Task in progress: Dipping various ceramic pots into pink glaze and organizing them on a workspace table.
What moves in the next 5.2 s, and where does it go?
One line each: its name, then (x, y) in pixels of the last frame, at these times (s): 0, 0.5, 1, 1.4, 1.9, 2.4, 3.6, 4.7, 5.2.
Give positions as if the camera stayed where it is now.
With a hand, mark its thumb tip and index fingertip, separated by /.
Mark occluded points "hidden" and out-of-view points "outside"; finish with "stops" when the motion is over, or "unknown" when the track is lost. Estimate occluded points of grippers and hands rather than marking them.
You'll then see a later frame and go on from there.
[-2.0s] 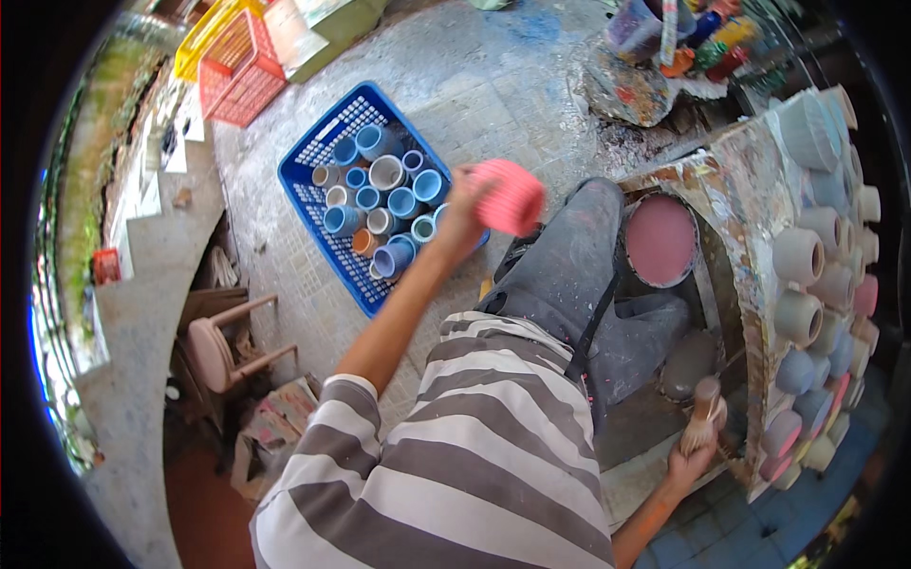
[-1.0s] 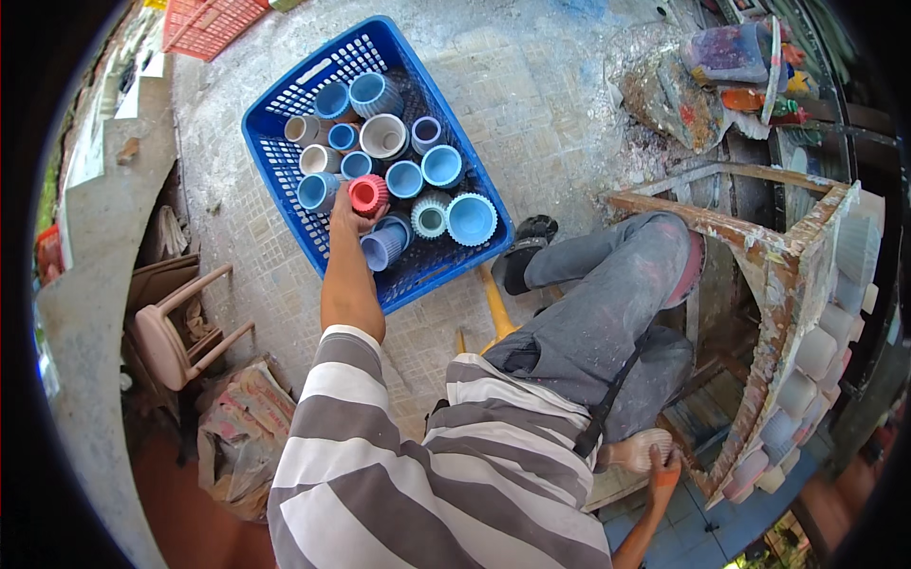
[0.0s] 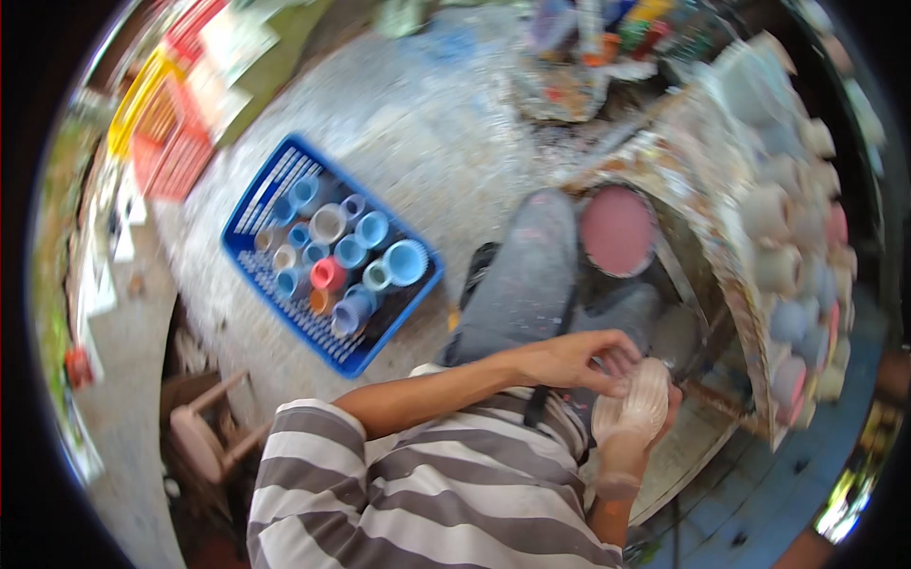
translucent ribbed mold: (639, 405) (617, 410) (652, 359) (631, 347) (633, 303) (665, 355) (833, 241) stops
left hand: (616, 400)/(638, 363) (621, 390)/(622, 377) (638, 362)/(645, 359) (625, 355)/(632, 336) (640, 302)/(651, 290) (663, 345)/(665, 322) (546, 296)/(556, 266) (544, 294)/(553, 267) (538, 294)/(543, 268)
right hand: (668, 384)/(646, 368) (666, 432)/(653, 403) (665, 364)/(670, 382) (651, 358)/(660, 369) (644, 362)/(661, 364) (675, 358)/(676, 348) (824, 237)/(847, 234) (814, 222)/(836, 228) (849, 281)/(852, 287)

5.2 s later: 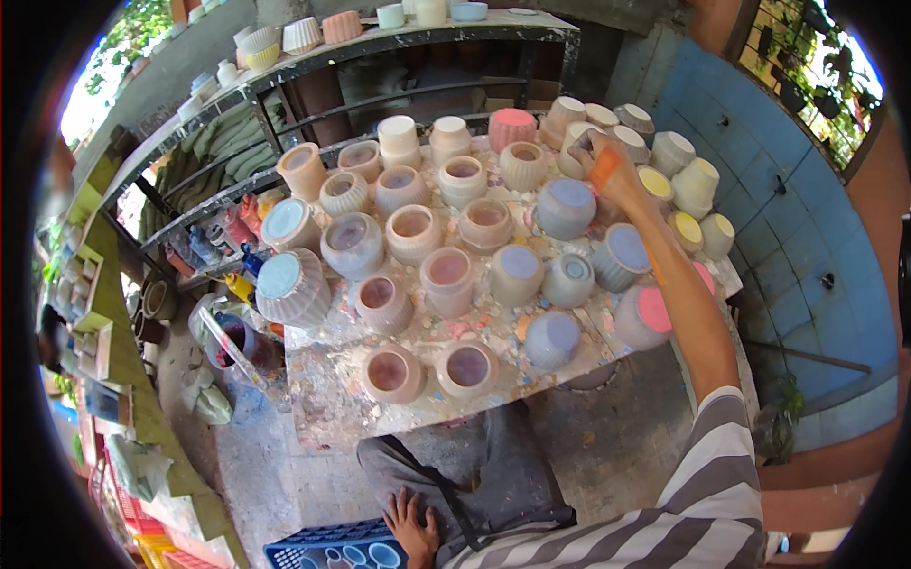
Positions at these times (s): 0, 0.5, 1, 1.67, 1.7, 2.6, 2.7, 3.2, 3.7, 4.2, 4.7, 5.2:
smooth translucent mold: (515, 277) (515, 277) (515, 277) (534, 513) (530, 537) outside outside outside stops
smooth lavender pot: (520, 263) (520, 263) (520, 263) (547, 483) (540, 510) (513, 565) (514, 562) (513, 557) (510, 560) (512, 559) (509, 560) (503, 558)
left hand: (434, 512)/(419, 496) (407, 485)/(386, 468) (411, 491)/(378, 473) (433, 559)/(427, 547) (449, 564)/(444, 551) outside outside outside/(502, 566) outside outside/(500, 568) outside/(495, 568) outside/(494, 561)
right hand: (572, 154)/(586, 144) (645, 340)/(671, 294) (533, 296)/(547, 241) (558, 538)/(519, 460) (554, 556)/(513, 484) outside outside/(525, 568) outside/(518, 566) outside outside outside outside

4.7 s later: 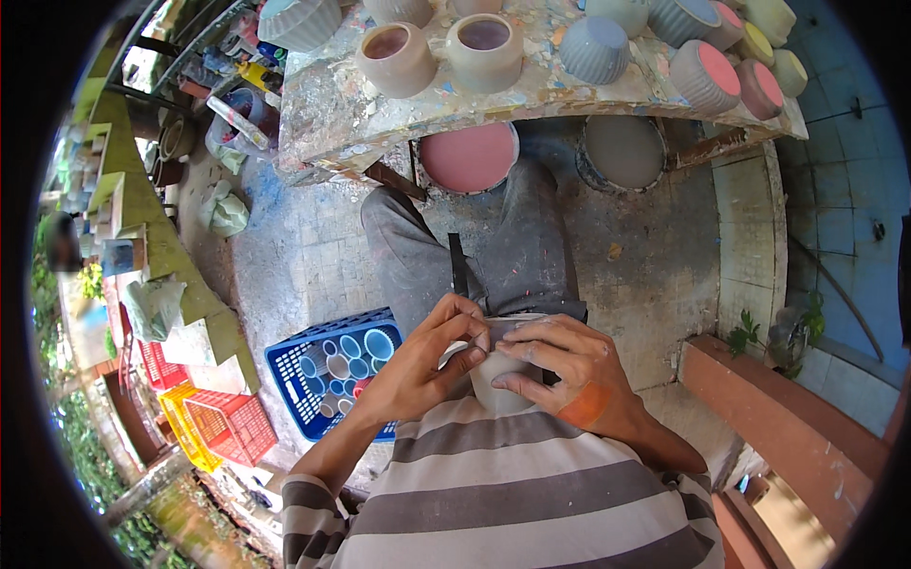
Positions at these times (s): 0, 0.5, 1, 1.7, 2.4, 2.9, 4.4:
smooth translucent mold: (501, 378) (497, 376) (501, 378) (506, 481) (484, 393) (467, 281) (435, 257)
smooth lavender pot: (503, 331) (496, 327) (491, 327) (498, 425) (473, 352) (458, 253) (487, 301)
left hand: (482, 360)/(483, 343) (457, 355)/(482, 330) (476, 373)/(480, 363) (454, 489)/(452, 474) (467, 436)/(442, 401) (450, 282)/(433, 288) (433, 246)/(438, 238)
right hand: (505, 384)/(509, 349) (507, 364)/(502, 348) (524, 354)/(511, 354) (557, 479)/(562, 459) (515, 420)/(528, 379) (488, 272)/(490, 262) (504, 261)/(458, 298)

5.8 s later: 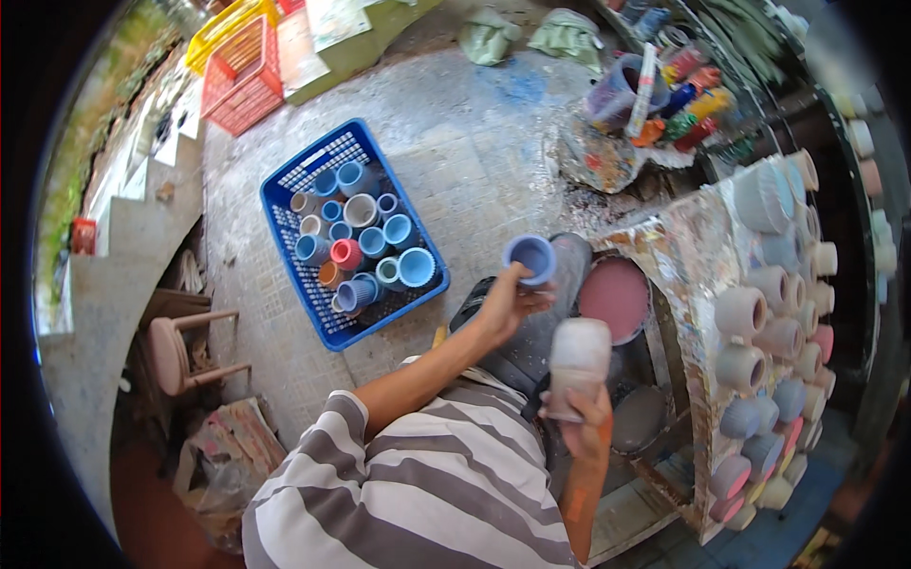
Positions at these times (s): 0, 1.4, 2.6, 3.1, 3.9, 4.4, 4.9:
smooth translucent mold: (578, 364) (586, 376) (587, 389) (581, 388) (587, 383) (554, 387) (557, 460)
smooth lavender pot: (530, 260) (319, 273) stops
left hand: (524, 271)/(535, 272) (322, 280)/(333, 288) (353, 302)/(348, 295) (357, 301)/(355, 298) (345, 298)/(337, 298) (519, 364)/(536, 335) (551, 440)/(565, 429)
right hand: (568, 393)/(572, 366) (591, 382)/(597, 379) (594, 394)/(595, 389) (588, 394)/(590, 389) (594, 392)/(596, 387) (556, 414)/(578, 377) (595, 453)/(586, 423)

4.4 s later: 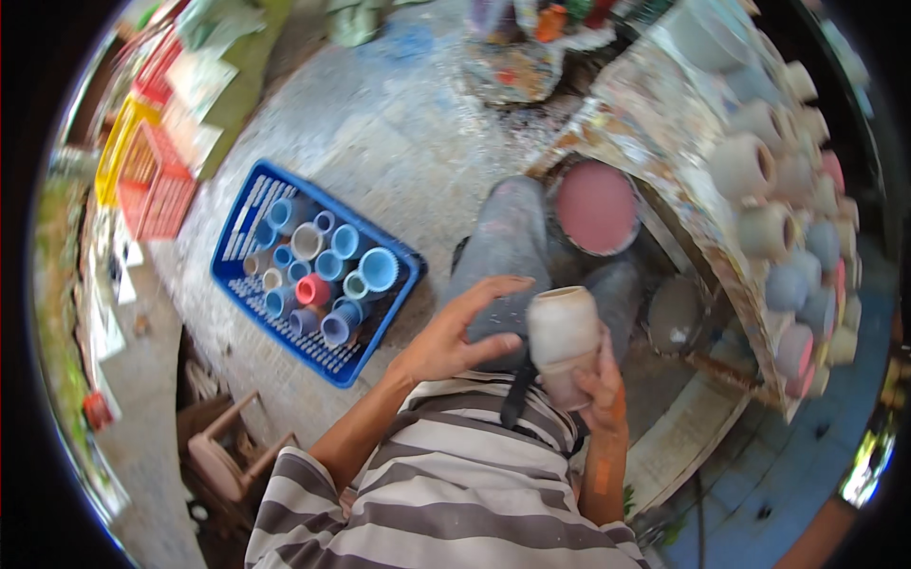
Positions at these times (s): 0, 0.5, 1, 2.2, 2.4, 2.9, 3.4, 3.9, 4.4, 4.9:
smooth translucent mold: (565, 341) (593, 426) (591, 390) (707, 347) (821, 335) (812, 323) (697, 348) (836, 302) (790, 221) (789, 222)
left hand: (511, 338)/(518, 296) (582, 410)/(595, 386) (585, 363)/(581, 350) (597, 295)/(601, 269) (518, 266)/(523, 244) (608, 304)/(607, 284) (696, 322)/(694, 317) (565, 290)/(568, 263) (490, 288)/(485, 251) (419, 230)/(419, 229)
right hand: (578, 373)/(588, 317) (639, 401)/(617, 368) (634, 398)/(626, 390) (687, 350)/(729, 340) (812, 338)/(840, 329) (776, 345)/(840, 331) (668, 373)/(722, 341) (828, 305)/(852, 292) (785, 223)/(807, 201) (780, 221)/(805, 205)

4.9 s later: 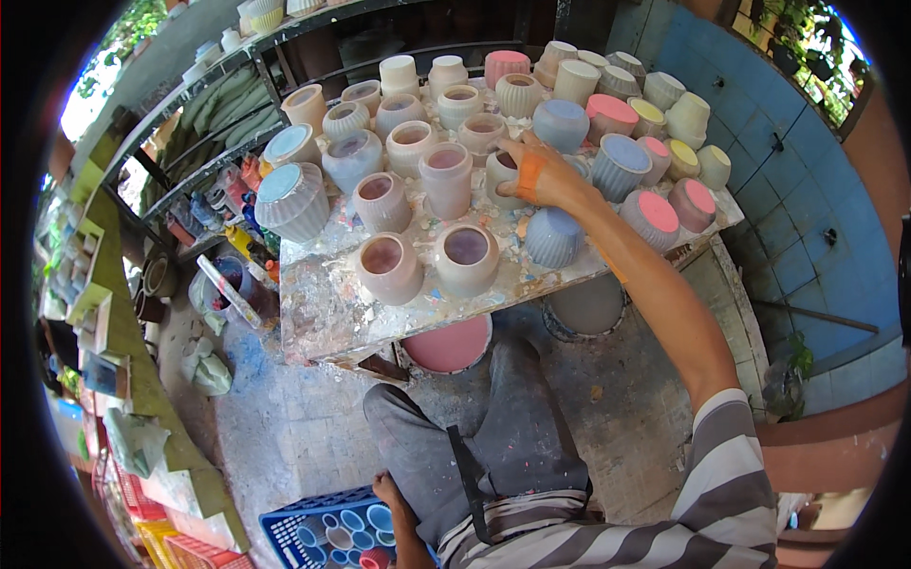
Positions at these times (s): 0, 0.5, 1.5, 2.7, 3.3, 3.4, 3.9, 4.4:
blue ribbed pot in mold: (554, 238) (565, 236) (512, 456) (544, 541) (539, 536) stops
left hand: (380, 469)/(380, 468) (391, 461)/(386, 459) (501, 459)/(490, 443) (520, 554)/(528, 542) (529, 547)/(534, 530) (528, 548)/(534, 532) (525, 546)/(528, 535) (526, 542)/(529, 527)
right hand: (499, 192)/(500, 144) (551, 257)/(583, 201) (508, 489)/(514, 428) (567, 562)/(532, 523) (555, 549)/(543, 531) stops

